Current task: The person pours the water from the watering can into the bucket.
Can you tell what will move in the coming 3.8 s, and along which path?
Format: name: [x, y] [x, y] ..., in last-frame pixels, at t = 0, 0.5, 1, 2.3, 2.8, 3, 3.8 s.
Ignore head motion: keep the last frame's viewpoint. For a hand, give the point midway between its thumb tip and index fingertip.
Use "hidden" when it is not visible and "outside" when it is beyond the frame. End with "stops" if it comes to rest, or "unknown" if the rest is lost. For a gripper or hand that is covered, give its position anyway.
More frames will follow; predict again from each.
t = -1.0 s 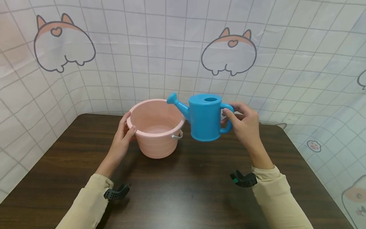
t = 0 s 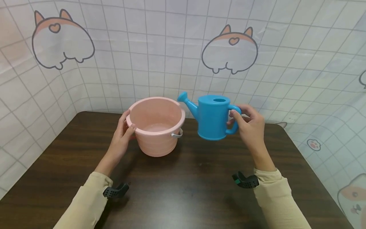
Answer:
blue watering can: [213, 118] [214, 120] [216, 121] [213, 123] [212, 126] [211, 127] hidden
right hand: [230, 110] [230, 112] [230, 115] [227, 124] [225, 127] [224, 128] unknown

